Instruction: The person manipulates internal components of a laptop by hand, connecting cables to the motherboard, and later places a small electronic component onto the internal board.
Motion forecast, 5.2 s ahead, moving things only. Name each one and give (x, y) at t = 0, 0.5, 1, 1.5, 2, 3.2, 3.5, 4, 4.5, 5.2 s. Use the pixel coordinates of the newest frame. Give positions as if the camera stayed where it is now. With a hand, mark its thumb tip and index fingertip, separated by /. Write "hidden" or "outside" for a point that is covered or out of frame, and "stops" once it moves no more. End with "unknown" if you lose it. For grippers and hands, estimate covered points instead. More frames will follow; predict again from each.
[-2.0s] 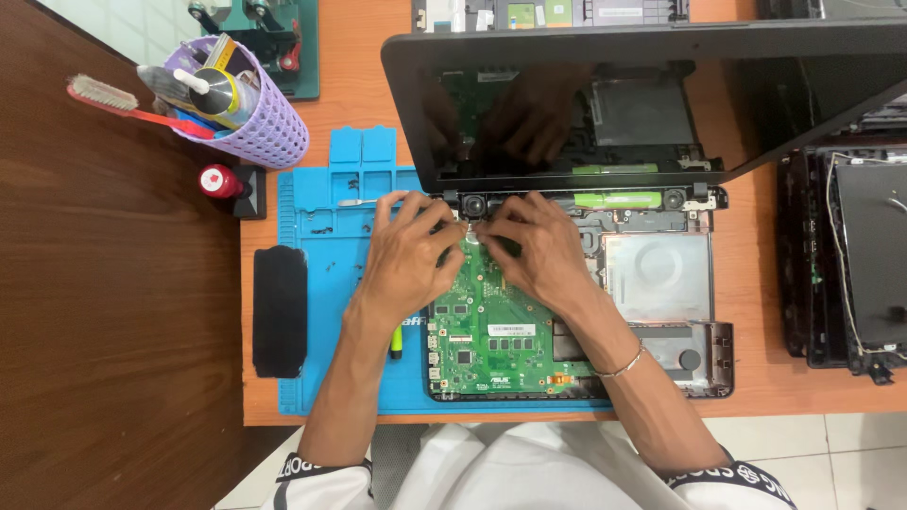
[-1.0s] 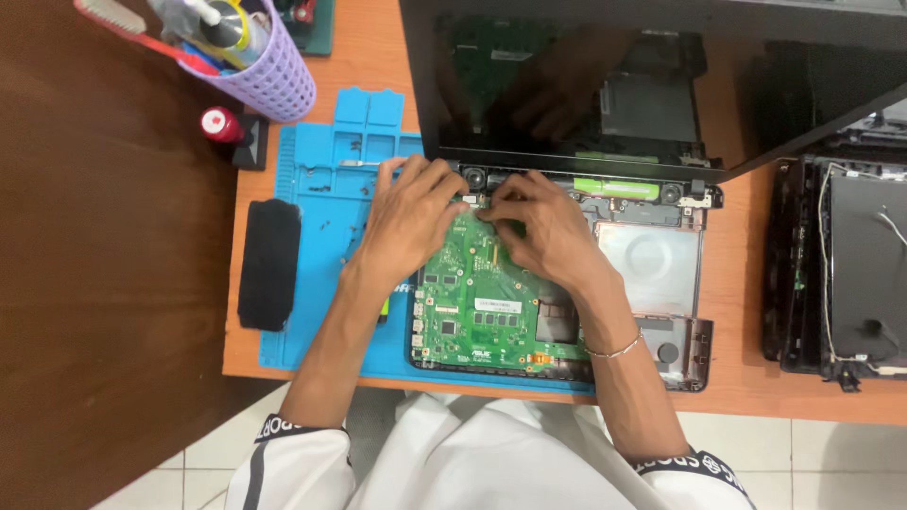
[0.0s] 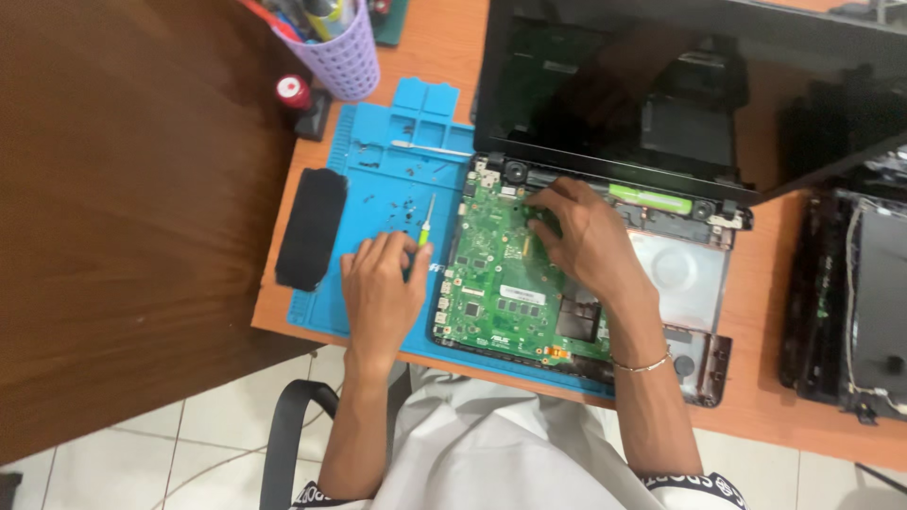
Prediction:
black ASUS laptop: (607, 181) (607, 181) (603, 182) (607, 180) (605, 175) (601, 258) (590, 259) (585, 261) stops
left hand: (428, 250)/(415, 259) (469, 179)/(468, 174) (458, 120)/(463, 101) (463, 107)/(470, 109) (456, 86)/(472, 89) (441, 260)/(437, 229) (441, 270)/(436, 243) (451, 269)/(438, 251) (460, 258)/(439, 251) (466, 258)/(440, 260)
right hand: (535, 227)/(532, 201) (663, 223)/(670, 222) (805, 199)/(807, 172) (808, 165)/(795, 153) (817, 167)/(795, 168) (759, 321)/(778, 285) (732, 324)/(750, 291) (717, 325)/(737, 295) (714, 322)/(732, 295) (711, 320)/(729, 297)

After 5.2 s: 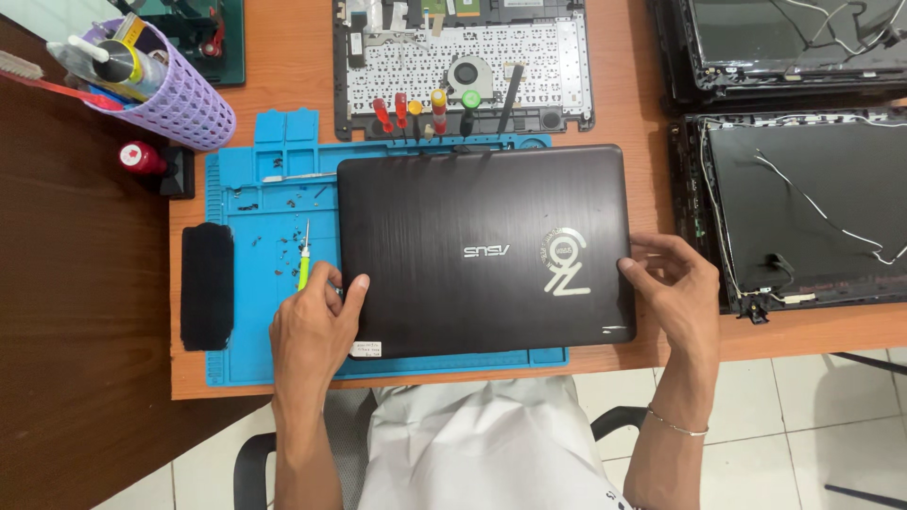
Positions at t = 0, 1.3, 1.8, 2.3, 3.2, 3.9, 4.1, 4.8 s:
small white-labelled wireless card: hidden (511, 40) (510, 35) (505, 54) (548, 37) (612, 203) (620, 246) (638, 312)
left hand: (364, 280)/(341, 290) (407, 22)/(410, 22) (475, 32)/(478, 34) (481, 54)/(484, 60) (522, 0)/(533, 9) (537, 264)/(534, 215) (526, 335)/(532, 252) (516, 377)/(517, 343)
right hand: (622, 267)/(633, 239) (526, 60)/(528, 23) (520, 48)/(520, 23) (515, 61)/(519, 37) (542, 53)/(539, 17) (600, 224)/(611, 184) (612, 267)/(619, 231) (625, 330)/(633, 298)

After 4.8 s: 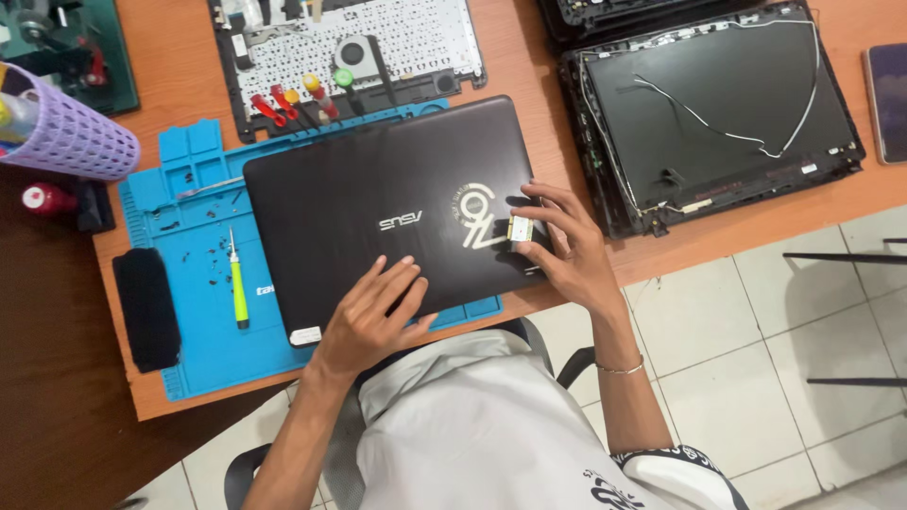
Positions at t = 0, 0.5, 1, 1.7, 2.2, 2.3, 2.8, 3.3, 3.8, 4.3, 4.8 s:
black ASUS laptop: (401, 220) (399, 217) (399, 217) (401, 205) (361, 153) (360, 148) (361, 146) (370, 142) stops
small white-labelled wireless card: (520, 228) (592, 258) (574, 286) (579, 283) (570, 278) (569, 275) (563, 262) (446, 198) (391, 183) (390, 189) (390, 193)
left hand: (432, 312)/(423, 281) (434, 312)/(421, 288) (434, 317)/(422, 295) (424, 237)/(401, 212) (338, 36)/(318, 35) (322, 8)/outside outside (271, 98)/(263, 82) (322, 172)/(324, 167) (329, 176)/(331, 173) (328, 177)/(330, 174)
right hand: (513, 247)/(514, 216) (584, 269)/(590, 241) (561, 296)/(571, 265) (573, 294)/(574, 264) (566, 288)/(566, 262) (563, 285)/(565, 259) (563, 276)/(564, 247) (449, 216)/(438, 180) (398, 203)/(384, 173) (398, 214)/(382, 180) (399, 204)/(396, 192)

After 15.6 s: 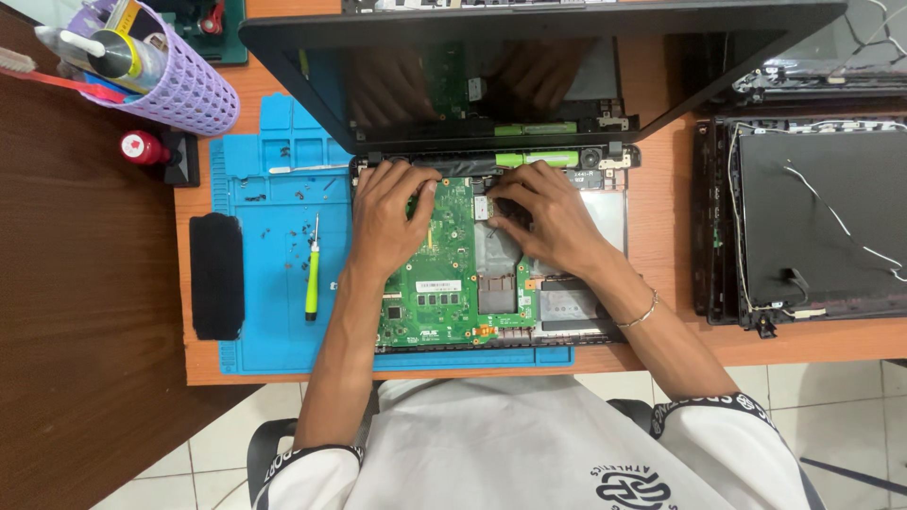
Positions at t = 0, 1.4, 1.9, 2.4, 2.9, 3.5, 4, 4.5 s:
right hand: (491, 226)/(494, 197) (512, 238)/(492, 206) (512, 230)/(494, 209) (488, 231)/(493, 205) (494, 222)/(487, 200) (508, 207)/(502, 196) stops

